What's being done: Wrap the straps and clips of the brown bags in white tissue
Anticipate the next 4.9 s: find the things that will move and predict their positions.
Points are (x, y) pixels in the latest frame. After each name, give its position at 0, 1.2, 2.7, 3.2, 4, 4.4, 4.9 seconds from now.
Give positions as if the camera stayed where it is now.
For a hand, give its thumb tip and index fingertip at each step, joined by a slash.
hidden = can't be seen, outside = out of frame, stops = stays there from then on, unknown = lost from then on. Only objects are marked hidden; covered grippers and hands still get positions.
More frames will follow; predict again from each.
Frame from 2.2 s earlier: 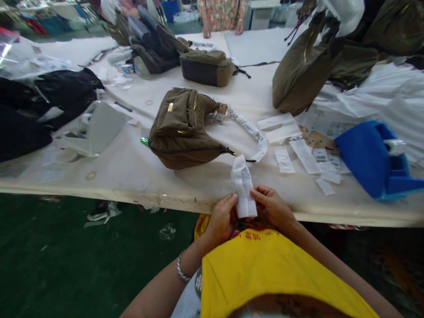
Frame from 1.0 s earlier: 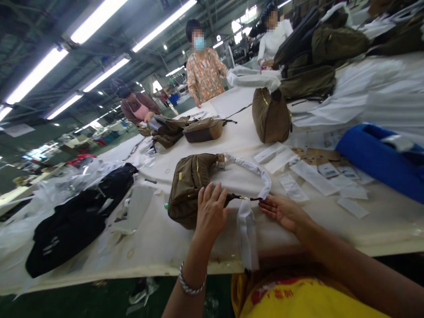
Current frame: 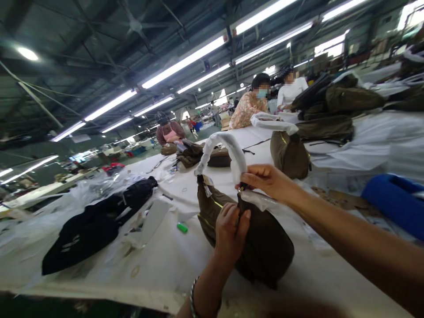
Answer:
brown shoulder bag with gold zipper: (252, 238) (245, 236) (259, 248) (261, 247) (250, 239) (253, 244) (264, 248)
long white tissue sleeve: (260, 201) (258, 267) hidden hidden hidden hidden hidden
small white tissue strip: hidden hidden hidden hidden hidden (354, 216) (280, 188)
left hand: (247, 212)/(245, 224) (270, 222)/(271, 201) (261, 209)/(252, 186) (255, 205)/(253, 200) (256, 210)/(249, 204) (259, 210)/(250, 197) (258, 214)/(252, 207)
right hand: (243, 174)/(242, 185) (263, 218)/(272, 225) (264, 204)/(258, 197) (264, 198)/(257, 196) (304, 207)/(302, 195) (349, 229)/(354, 226) (276, 190)/(269, 189)

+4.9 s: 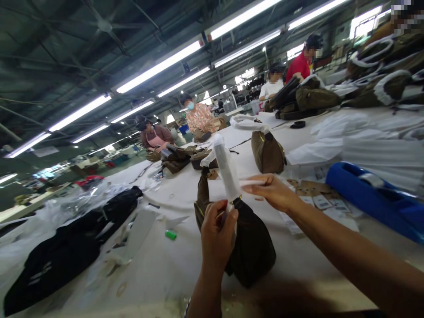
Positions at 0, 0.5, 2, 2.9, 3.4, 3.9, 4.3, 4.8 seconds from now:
brown shoulder bag with gold zipper: (245, 240) (247, 242) (239, 244) (242, 244) (249, 253) (252, 254) (244, 248) (245, 246)
long white tissue sleeve: hidden (229, 240) (231, 238) (217, 263) (208, 280) (207, 273) (204, 253) (206, 255)
small white tissue strip: (250, 184) (228, 192) (222, 203) (226, 207) (223, 202) (225, 206) (226, 200) (228, 200)
left hand: (233, 210)/(228, 204) (232, 208)/(225, 196) (225, 207)/(227, 206) (227, 211)/(230, 212) (220, 213)/(218, 207) (231, 217)/(225, 202) (237, 218)/(227, 199) (233, 222)/(232, 201)
right hand: (247, 186)/(243, 185) (246, 195)/(242, 193) (230, 205)/(235, 203) (234, 205)/(237, 203) (226, 203)/(233, 208) (227, 199)/(231, 204) (230, 209)/(227, 204) (233, 204)/(225, 194)

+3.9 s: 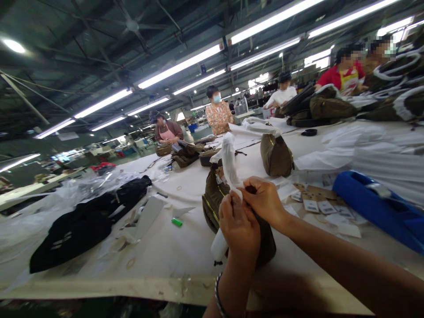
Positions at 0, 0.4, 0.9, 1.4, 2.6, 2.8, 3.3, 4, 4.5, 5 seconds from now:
brown shoulder bag with gold zipper: (258, 235) (252, 228) (253, 228) (251, 229) (253, 228) (253, 229) (253, 223) (255, 223) (258, 224) (250, 223)
long white tissue sleeve: (219, 244) (217, 229) (219, 230) (235, 224) (243, 242) (243, 243) (245, 238) (247, 229) (249, 229) (248, 241)
small white tissue strip: (237, 193) (239, 188) (240, 188) (243, 193) (244, 193) (243, 191) (240, 193) (241, 191) (244, 190) (250, 191)
left hand: (242, 203)/(237, 189) (247, 205)/(239, 187) (244, 206)/(243, 189) (237, 196)/(235, 184) (247, 199)/(252, 194) (249, 196)/(253, 195) (247, 194)/(244, 193) (248, 194)/(247, 192) (254, 192)/(253, 194) (254, 192)/(255, 198)
right hand: (238, 188)/(242, 193) (242, 196)/(239, 192) (244, 192)/(237, 184) (249, 189)/(242, 189) (252, 188)/(250, 192) (253, 187)/(250, 190) (267, 187)/(268, 185) (407, 200)/(422, 207) outside unknown

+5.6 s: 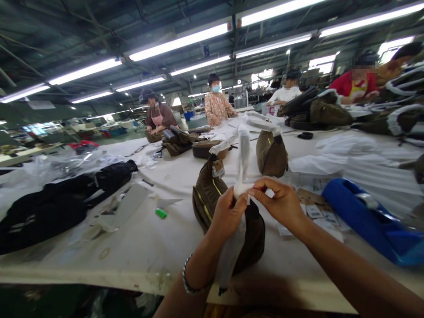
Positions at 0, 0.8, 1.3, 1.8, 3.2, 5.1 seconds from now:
brown shoulder bag with gold zipper: (235, 228) (229, 230) (223, 226) (229, 230) (232, 230) (226, 226)
long white tissue sleeve: (231, 249) (209, 244) (197, 244) (203, 242) (227, 236) (269, 196)
small white tissue strip: (242, 190) (227, 197) (219, 209) (227, 201) (253, 189) (242, 160)
left hand: (247, 194)/(248, 197) (230, 199)/(239, 202) (220, 207)/(230, 213) (229, 197)/(238, 204) (213, 175)/(211, 168) (174, 184)/(176, 182)
right hand: (251, 190)/(254, 194) (236, 194)/(233, 189) (226, 200)/(215, 192) (213, 179)/(211, 183) (255, 230)/(258, 200) (268, 218)/(268, 203)

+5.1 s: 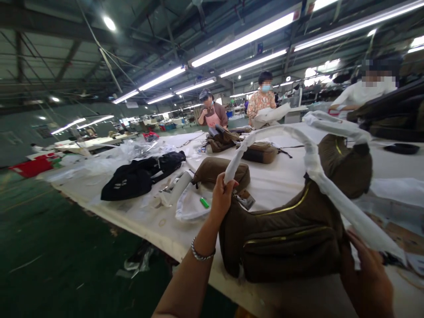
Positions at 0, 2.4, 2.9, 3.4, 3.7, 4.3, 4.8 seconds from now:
brown shoulder bag with gold zipper: (285, 238) hidden hidden (288, 252) (290, 259) (278, 250) (277, 248)
long white tissue sleeve: (358, 221) hidden hidden (369, 222) (400, 239) (368, 227) (368, 232)
small white tissue strip: (314, 168) hidden hidden (324, 177) (336, 171) (319, 169) (324, 170)
small white tissue strip: hidden (348, 212) (354, 210) outside (295, 220) (247, 198) (235, 197)
right hand: (340, 247)/(342, 227) (357, 221)/(348, 214) (369, 217)/(366, 216) outside (303, 220)/(296, 220) (246, 197)/(244, 196) (243, 186)/(240, 196)

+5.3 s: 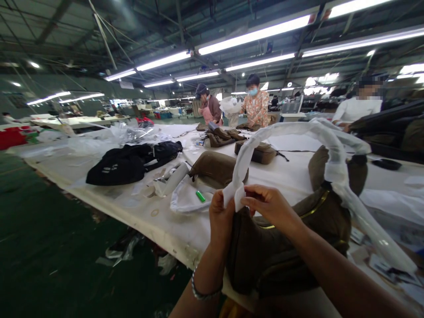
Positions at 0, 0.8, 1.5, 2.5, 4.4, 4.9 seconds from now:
brown shoulder bag with gold zipper: (285, 247) (288, 262) (312, 277) (334, 272) hidden hidden
long white tissue sleeve: (378, 234) (380, 224) (418, 242) outside hidden hidden
small white tissue strip: (337, 172) (328, 170) (360, 176) (374, 175) hidden hidden
small white tissue strip: (234, 195) (236, 205) (264, 211) (286, 211) hidden hidden
left hand: (237, 198)/(233, 193) (244, 206)/(235, 198) (261, 213)/(258, 213) (285, 228)/(284, 211) unknown
right hand: (242, 200)/(237, 192) (249, 203)/(251, 211) (269, 206)/(281, 223) (291, 200)/(288, 222) outside outside

